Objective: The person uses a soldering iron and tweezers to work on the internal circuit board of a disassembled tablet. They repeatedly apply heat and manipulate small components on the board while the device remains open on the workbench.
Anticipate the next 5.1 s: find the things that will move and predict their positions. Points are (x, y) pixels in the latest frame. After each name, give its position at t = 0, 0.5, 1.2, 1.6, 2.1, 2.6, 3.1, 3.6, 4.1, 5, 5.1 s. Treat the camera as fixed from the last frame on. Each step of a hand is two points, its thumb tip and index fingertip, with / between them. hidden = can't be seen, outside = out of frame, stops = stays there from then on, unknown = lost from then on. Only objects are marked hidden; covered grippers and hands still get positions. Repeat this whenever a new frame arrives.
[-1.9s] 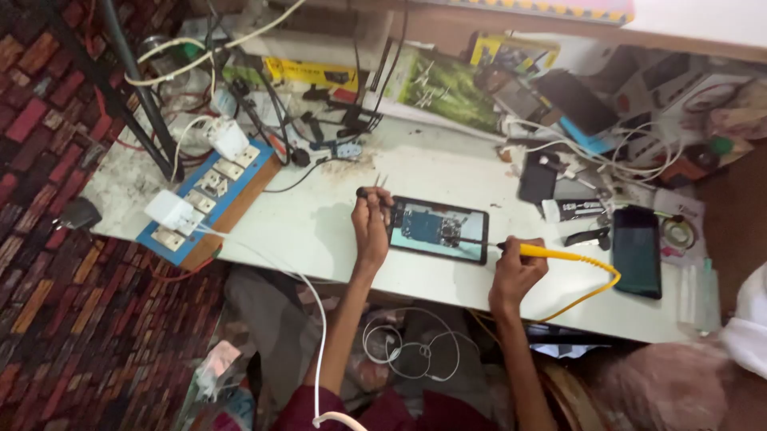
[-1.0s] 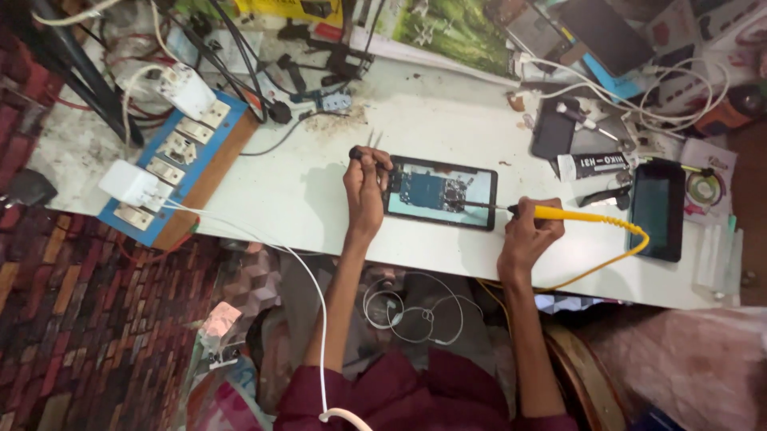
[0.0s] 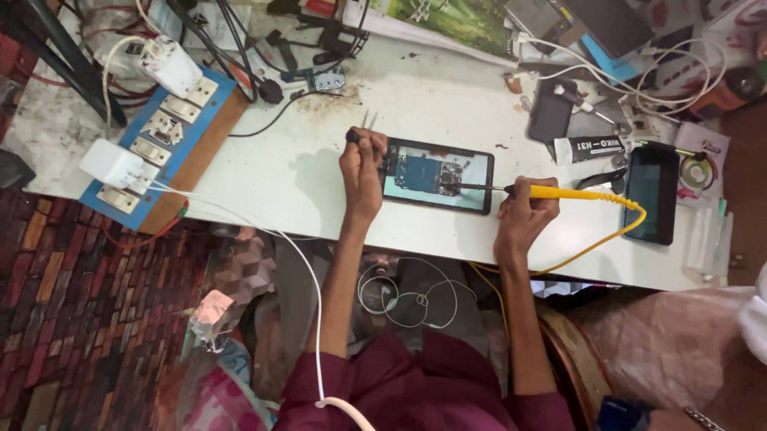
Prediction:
yellow soldering iron: (538, 192) (542, 196) (533, 193) (536, 194) (555, 206) (544, 201) (557, 202) (567, 203) (577, 200) stops
small black screwdriver: (362, 141) (363, 144) (352, 137) (351, 139) (368, 152) (363, 152) (367, 147) (374, 147) (377, 138) (403, 133) (442, 136)
left hand: (364, 135)/(379, 148) (366, 140)/(382, 150) (352, 131)/(370, 139) (356, 135)/(373, 145) (372, 145)/(381, 158) (369, 145)/(378, 158) (376, 141)/(389, 153) (381, 139)/(391, 154) (383, 131)/(396, 145) (415, 120)/(424, 139) (464, 132)/(480, 150)
right hand: (521, 178)/(524, 187) (526, 182)/(528, 192) (518, 176)/(520, 188) (521, 178)/(522, 190) (547, 187)/(541, 198) (531, 186)/(529, 196) (544, 186)/(539, 198) (549, 189)/(546, 199) (559, 184)/(555, 193) stops

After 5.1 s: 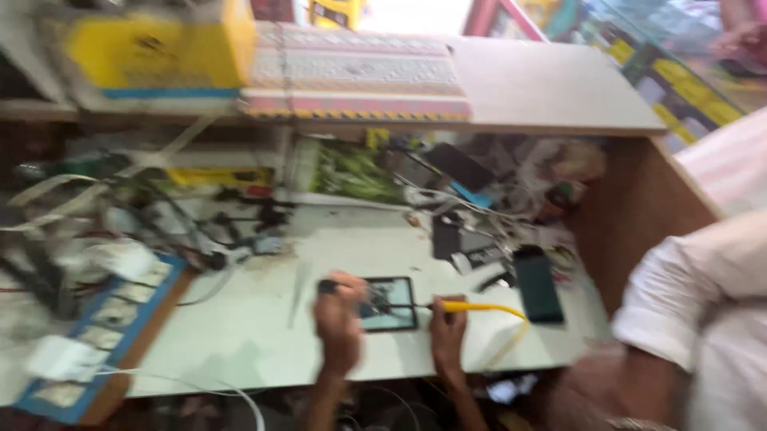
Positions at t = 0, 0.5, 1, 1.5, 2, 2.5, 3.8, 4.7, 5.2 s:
yellow soldering iron: (452, 306) (453, 307) (445, 316) (437, 324) (437, 318) (439, 312) (440, 309) stops
small black screwdriver: (332, 289) (310, 298) (291, 307) (273, 315) (282, 300) (285, 303) (278, 299) (292, 291) (294, 289)
left hand: (342, 285)/(359, 291) (515, 383)/(511, 377) (351, 359)/(361, 375) (265, 305)/(286, 305) (281, 294)/(297, 297) (284, 300)/(297, 306) (274, 295)/(288, 297) (291, 288)/(305, 290) (294, 286)/(309, 290)
right hand: (436, 297)/(436, 306) (436, 298)/(438, 306) (431, 306)/(437, 305) (421, 314)/(430, 315) (421, 309)/(430, 311) (424, 305)/(432, 307) (428, 300)/(434, 303) stops

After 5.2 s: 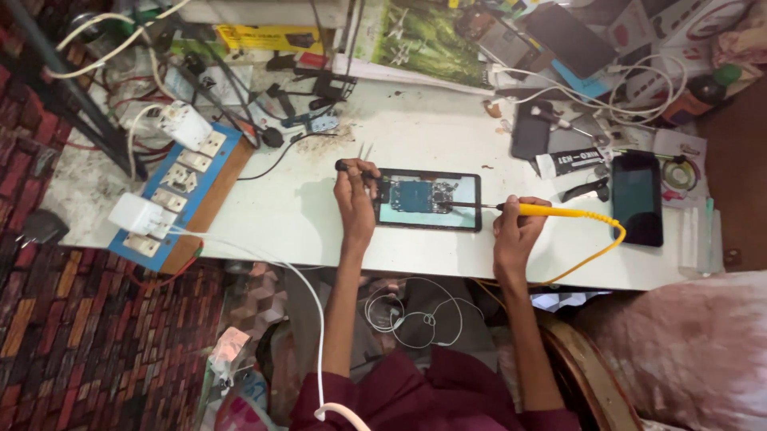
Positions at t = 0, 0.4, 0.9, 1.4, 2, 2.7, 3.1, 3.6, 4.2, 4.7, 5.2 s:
yellow soldering iron: (529, 210) (536, 209) (529, 204) (539, 208) (535, 215) (533, 224) (528, 224) (522, 223) (487, 175) (494, 193) (521, 227)
small black screwdriver: (352, 170) (363, 172) (358, 170) (361, 171) (352, 178) (356, 186) (353, 188) (349, 187) stops
left hand: (352, 166)/(369, 173) (366, 167)/(379, 175) (360, 168)/(373, 175) (362, 166)/(375, 175) (353, 174)/(366, 181) (355, 179)/(368, 185) (354, 184)/(368, 188) (350, 183)/(364, 188) stops
right hand: (511, 198)/(521, 203) (522, 197)/(526, 203) (512, 191)/(521, 199) (519, 196)/(530, 198) (520, 201)/(520, 210) (527, 209)/(522, 215) (519, 209)/(517, 215) (510, 209)/(510, 216) (459, 168)/(474, 175) (471, 183)/(480, 196) (513, 213)/(505, 222)

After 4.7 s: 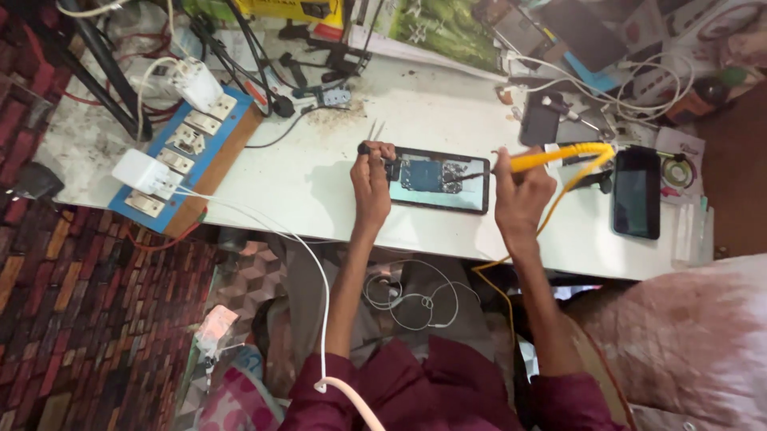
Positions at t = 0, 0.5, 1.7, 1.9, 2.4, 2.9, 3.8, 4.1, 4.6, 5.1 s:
yellow soldering iron: (525, 162) (542, 201) (529, 179) (539, 203) (535, 205) (532, 182) (525, 176) (550, 204) (542, 204) (544, 203)
right hand: (503, 150)/(509, 165) (535, 187)/(526, 196) (510, 167)/(511, 180) (535, 184)/(525, 196) (527, 191)/(520, 200) (514, 165)/(514, 184) (504, 163)/(507, 179) (544, 185)/(531, 191) (537, 186)/(523, 193) (539, 184)/(524, 190)

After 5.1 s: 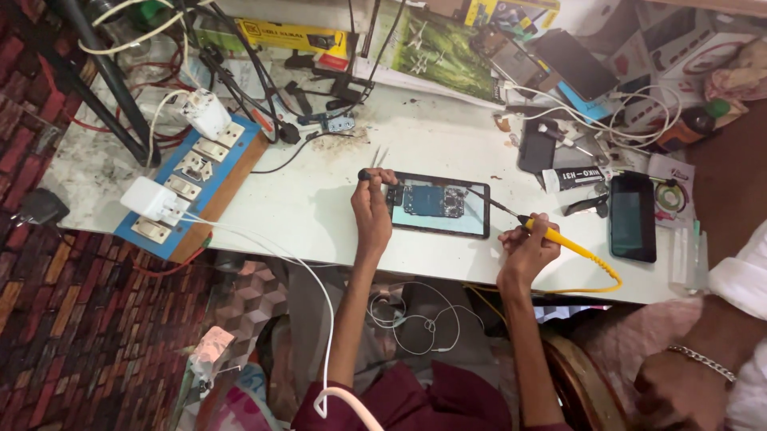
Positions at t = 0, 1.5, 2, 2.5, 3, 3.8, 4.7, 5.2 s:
right hand: (542, 216)/(528, 220) (534, 212)/(523, 222) (529, 211)/(520, 218) (527, 210)/(522, 220) (532, 207)/(526, 218) (530, 208)/(523, 216) (537, 211)/(528, 216) (536, 213)/(529, 222)

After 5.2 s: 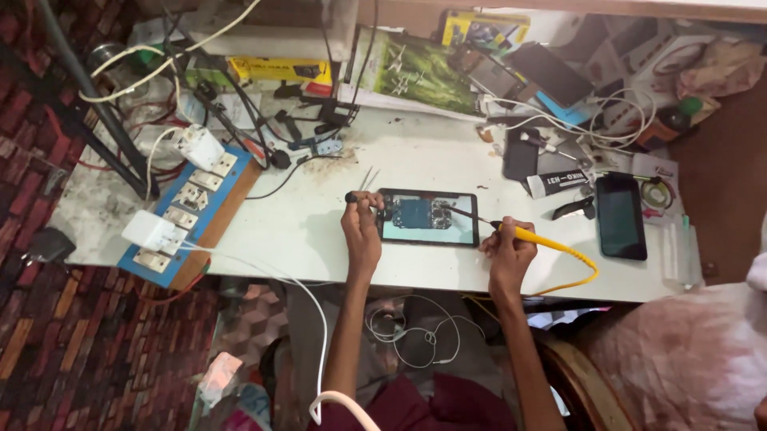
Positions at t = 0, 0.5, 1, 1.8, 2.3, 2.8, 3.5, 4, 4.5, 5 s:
right hand: (508, 221)/(503, 230) (511, 222)/(503, 229) (510, 216)/(500, 221) (515, 216)/(504, 221) (507, 216)/(500, 222) (507, 214)/(501, 222) (507, 215)/(502, 218) (498, 216)/(493, 219) stops

